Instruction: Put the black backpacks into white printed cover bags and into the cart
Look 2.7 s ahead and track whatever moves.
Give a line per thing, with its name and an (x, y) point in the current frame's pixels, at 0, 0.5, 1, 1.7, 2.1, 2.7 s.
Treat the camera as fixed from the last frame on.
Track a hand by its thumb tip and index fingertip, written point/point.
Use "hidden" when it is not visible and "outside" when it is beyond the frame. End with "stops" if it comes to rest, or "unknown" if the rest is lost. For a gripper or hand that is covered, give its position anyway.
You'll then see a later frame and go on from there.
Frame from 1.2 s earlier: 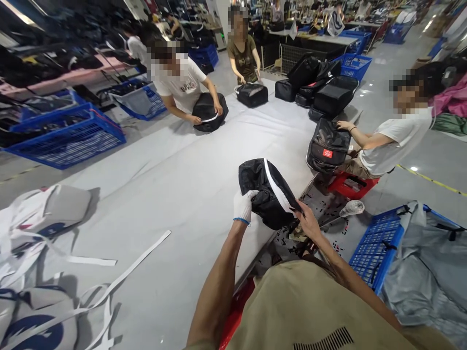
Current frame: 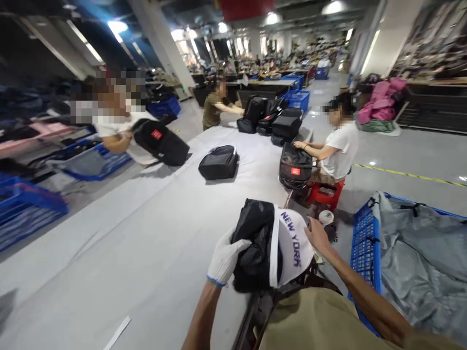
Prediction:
reversed backpack, black lining and white printed exterior: (270, 245) (283, 247) (310, 250) (321, 210) (321, 215) (322, 224)
left hand: (251, 240)/(252, 230) (271, 227)/(270, 220) (294, 243)/(301, 226) (320, 200)/(318, 199) (318, 200)/(315, 203) (316, 200)/(309, 208)
right hand: (303, 227)/(305, 218) (279, 234)/(273, 230) (324, 236)/(321, 233) (326, 191)/(337, 200) (332, 190)/(336, 202) (339, 212)/(337, 212)

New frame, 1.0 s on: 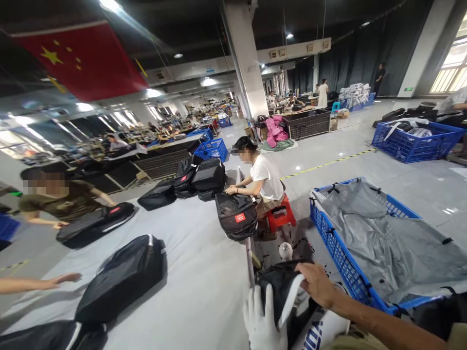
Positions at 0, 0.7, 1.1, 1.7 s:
reversed backpack, black lining and white printed exterior: (296, 309) (283, 246) (286, 250) (292, 259)
left hand: (277, 316)/(272, 286) (276, 237)/(275, 236) (276, 237)/(275, 241) (272, 241)/(272, 252)
right hand: (297, 278)/(294, 276) (276, 225)/(288, 226) (281, 218)/(290, 227) (297, 235)/(297, 234)

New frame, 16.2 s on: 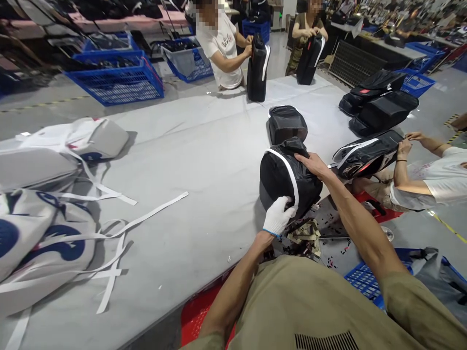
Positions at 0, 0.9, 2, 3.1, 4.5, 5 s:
reversed backpack, black lining and white printed exterior: (290, 181) (296, 182) (298, 185) (288, 187) (270, 196) (264, 207)
left hand: (294, 207)/(293, 203) (301, 192)/(302, 192) (282, 178)/(288, 167) (275, 197)/(275, 194) (222, 192)/(225, 193) (240, 191)/(239, 205)
right hand: (294, 155)/(297, 162) (309, 159)/(310, 164) (310, 161)/(313, 167) (295, 162)/(300, 162) (285, 178)/(289, 179) (268, 187)/(273, 185)

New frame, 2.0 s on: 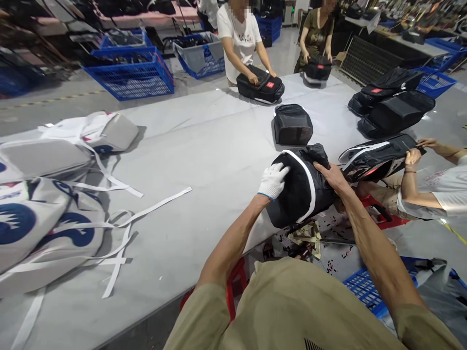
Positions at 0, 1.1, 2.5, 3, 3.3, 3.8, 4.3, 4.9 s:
reversed backpack, black lining and white printed exterior: (299, 187) (288, 188) (269, 197) (262, 207) (274, 201) (262, 209) (283, 203) (282, 206)
left hand: (283, 178)/(289, 168) (274, 198)/(274, 195) (222, 190)/(225, 191) (239, 190)/(237, 204) (220, 210)/(221, 217) (225, 188)/(220, 190) (261, 225)/(260, 210) (291, 237)/(293, 237)
right hand: (312, 163)/(315, 169) (296, 163)/(302, 163) (285, 179)/(290, 180) (267, 187)/(272, 186) (296, 169)/(299, 171) (274, 186)/(281, 189) (295, 170)/(304, 170) (280, 203)/(271, 178)

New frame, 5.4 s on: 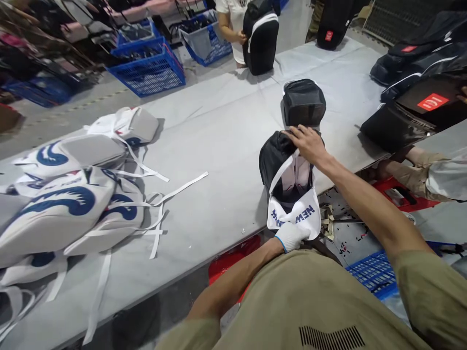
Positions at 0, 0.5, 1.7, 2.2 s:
reversed backpack, black lining and white printed exterior: (290, 183) (295, 190) (383, 237) (400, 221)
right hand: (298, 143)/(285, 134) (308, 164)/(294, 154) (425, 248)/(416, 258) (430, 204)/(423, 223)

